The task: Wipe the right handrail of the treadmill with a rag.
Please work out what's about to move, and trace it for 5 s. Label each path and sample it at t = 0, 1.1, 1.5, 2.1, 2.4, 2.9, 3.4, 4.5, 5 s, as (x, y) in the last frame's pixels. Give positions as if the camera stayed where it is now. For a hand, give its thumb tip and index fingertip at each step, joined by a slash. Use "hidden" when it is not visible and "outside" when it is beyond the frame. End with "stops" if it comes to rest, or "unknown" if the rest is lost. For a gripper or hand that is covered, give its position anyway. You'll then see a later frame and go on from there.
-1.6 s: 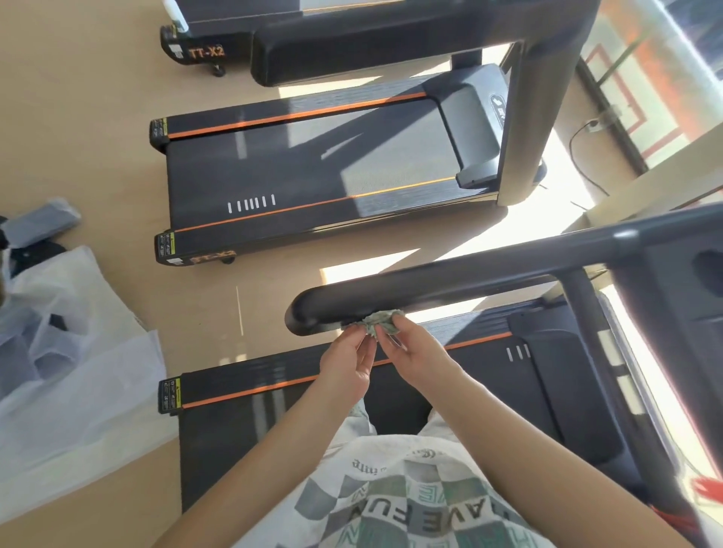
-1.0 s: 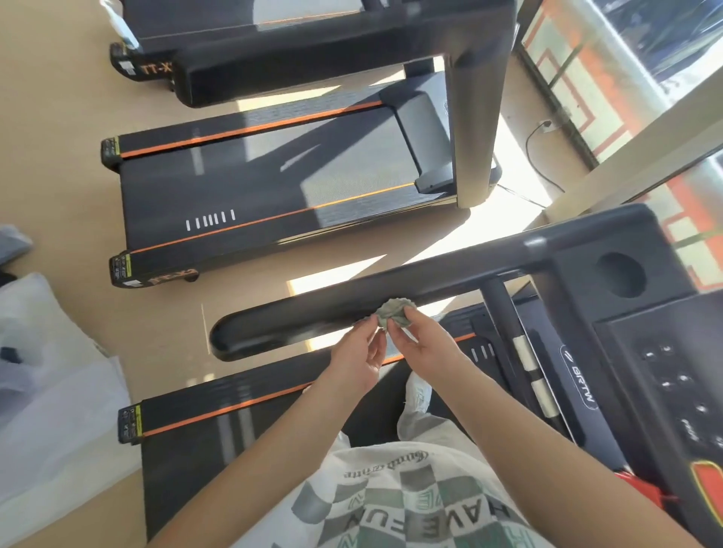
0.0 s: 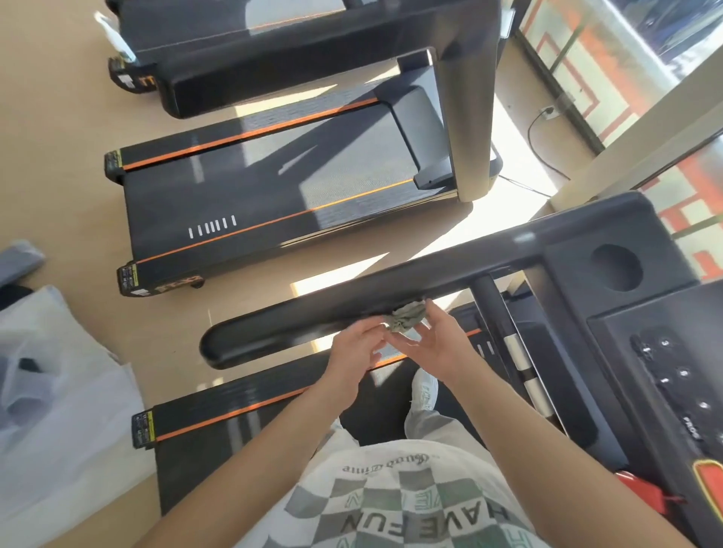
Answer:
green rag: (408, 315) (425, 311) (374, 335) (388, 325) (345, 338) (322, 348) (250, 370) (221, 306) (228, 331)
left hand: (380, 327)/(385, 319) (344, 296)/(343, 281) (329, 309)/(330, 288) (283, 327)/(276, 309) (263, 334)/(254, 315) (231, 344)/(227, 323) (218, 352)/(223, 327) (207, 313)/(204, 289) (211, 328)/(220, 306)
right hand: (411, 296)/(404, 306) (471, 275)/(427, 285) (425, 292)/(378, 310) (443, 288)/(402, 298) (402, 299)/(358, 309) (379, 321)/(335, 325) (303, 338)/(260, 347) (244, 304)/(232, 292) (236, 302)/(246, 312)

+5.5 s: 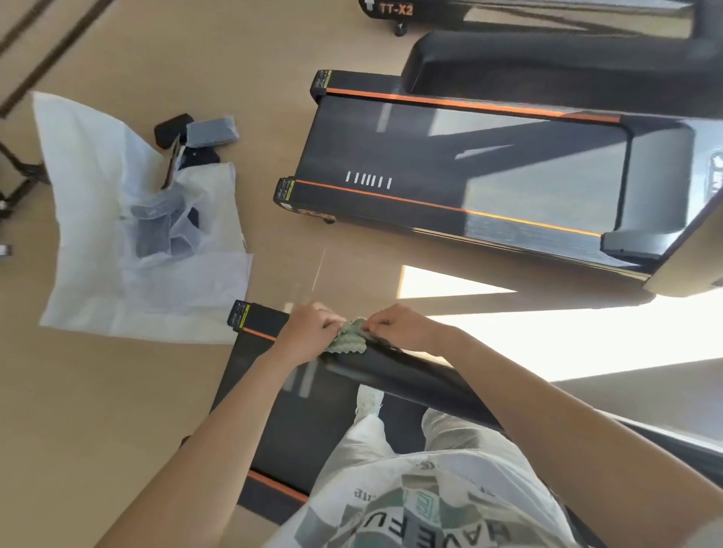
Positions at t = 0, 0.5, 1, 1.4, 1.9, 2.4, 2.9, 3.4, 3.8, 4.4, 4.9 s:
green rag: (349, 338) (366, 351) (375, 328) (376, 340) (378, 336) (378, 340) (419, 366) (512, 399) (571, 415) (636, 429) (693, 448)
left hand: (336, 321)/(345, 324) (363, 338)/(369, 334) (366, 330)/(374, 322) (379, 343)/(371, 341) (354, 325)/(358, 335) (372, 335)/(361, 334) (409, 352)/(411, 351) (501, 384)/(504, 380) (558, 402)/(558, 395) (619, 413)/(618, 414) (666, 432)/(661, 429)
right hand: (374, 326)/(363, 334) (403, 344)/(393, 342) (397, 340)/(385, 338) (416, 342)/(400, 343) (393, 333)/(379, 332) (369, 341)/(372, 341) (418, 360)/(416, 354) (521, 396)/(511, 383) (582, 413)/(565, 398) (648, 424)/(625, 415) (707, 444)/(681, 431)

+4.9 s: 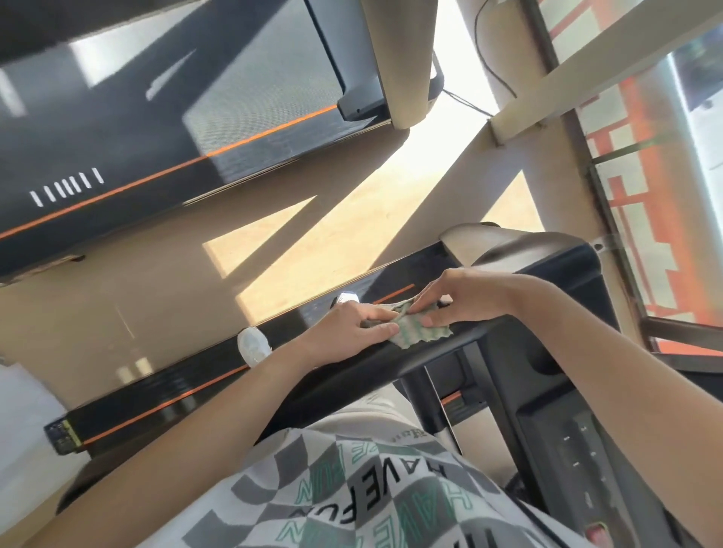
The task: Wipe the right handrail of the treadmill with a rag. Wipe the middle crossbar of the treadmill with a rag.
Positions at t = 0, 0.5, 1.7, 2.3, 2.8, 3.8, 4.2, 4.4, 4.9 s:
green rag: (416, 324) (464, 294) (355, 348) (230, 420) (151, 466) outside outside outside (479, 523)
left hand: (395, 327)/(399, 316) (449, 296)/(453, 289) (341, 360)/(349, 346) (217, 434)/(225, 409) (144, 493)/(141, 460) outside outside outside (464, 520)/(486, 512)
right hand: (417, 320)/(404, 318) (472, 282)/(455, 284) (360, 347)/(350, 336) (233, 430)/(234, 399) (160, 483)/(161, 452) outside outside outside (470, 538)/(493, 534)

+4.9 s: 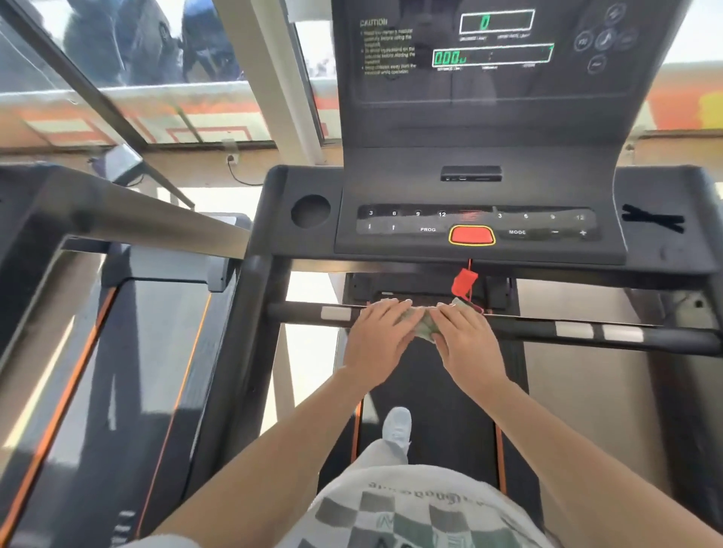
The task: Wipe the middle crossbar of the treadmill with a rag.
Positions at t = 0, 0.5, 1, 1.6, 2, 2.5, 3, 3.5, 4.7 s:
green rag: (424, 322) (347, 318) (318, 312) (446, 317) (446, 318) (408, 356) (441, 315) (394, 319) (387, 343)
left hand: (410, 331)/(416, 311) (336, 329)/(334, 306) (307, 316)/(298, 300) (430, 342)/(438, 312) (434, 345)/(441, 331) (402, 355)/(405, 347) (428, 324)/(446, 322) (380, 322)/(392, 321) (370, 340)/(378, 336)
right hand: (440, 337)/(438, 314) (364, 336)/(359, 312) (337, 331)/(331, 304) (457, 349)/(447, 320) (474, 347)/(471, 319) (463, 345)/(452, 315) (481, 345)/(462, 314) (472, 344)/(461, 315) (439, 335)/(449, 314)

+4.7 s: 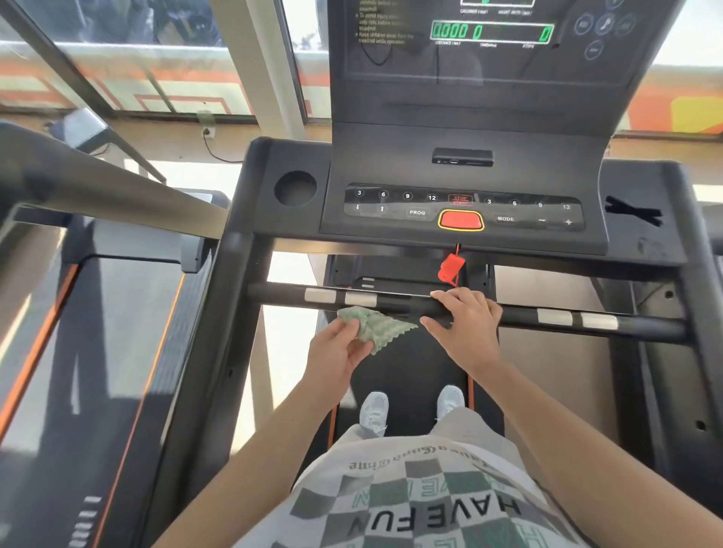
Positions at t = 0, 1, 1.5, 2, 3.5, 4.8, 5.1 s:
green rag: (373, 327) (313, 276) (418, 282) (397, 290) (508, 302) (647, 308) (567, 303)
left hand: (356, 324)/(363, 319) (338, 322)/(324, 286) (431, 337)/(426, 297) (378, 309)/(382, 288) (473, 321)/(478, 294) (496, 320)/(501, 303) (497, 320)/(500, 303)
right hand: (424, 320)/(435, 299) (423, 321)/(432, 298) (426, 324)/(441, 291) (404, 305)/(406, 277) (509, 322)/(509, 305) (641, 331)/(648, 319) (567, 323)/(563, 309)

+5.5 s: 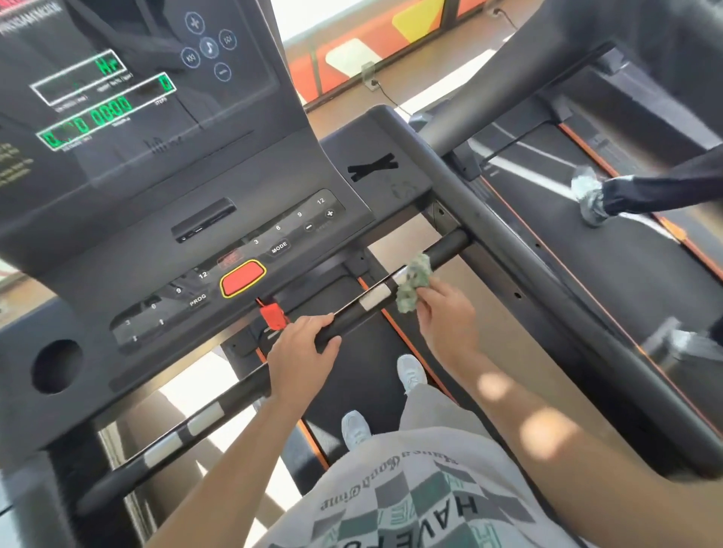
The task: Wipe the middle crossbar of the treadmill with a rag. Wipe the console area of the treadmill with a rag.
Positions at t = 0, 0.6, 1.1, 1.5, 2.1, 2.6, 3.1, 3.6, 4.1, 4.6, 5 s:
green rag: (413, 281) (461, 262) (434, 278) (359, 335) (372, 325) (446, 251) (334, 308) (378, 278) (439, 235) (412, 236) (430, 219)
left hand: (336, 335)/(331, 317) (335, 336)/(330, 318) (335, 336)/(329, 318) (319, 358)/(319, 326) (309, 364)/(307, 334) (315, 358)/(311, 336) (316, 360)/(310, 337) (311, 360)/(311, 337) (326, 335)/(326, 319) (400, 255)/(400, 245) (414, 227)/(413, 224)
right hand: (421, 303)/(416, 297) (474, 241)/(460, 242) (437, 256)/(423, 277) (367, 310)/(348, 333) (388, 304)/(368, 319) (425, 274)/(432, 252) (352, 345)/(333, 313) (390, 314)/(374, 278) (450, 272)/(439, 243) (414, 263)/(407, 237) (429, 226)/(424, 193)

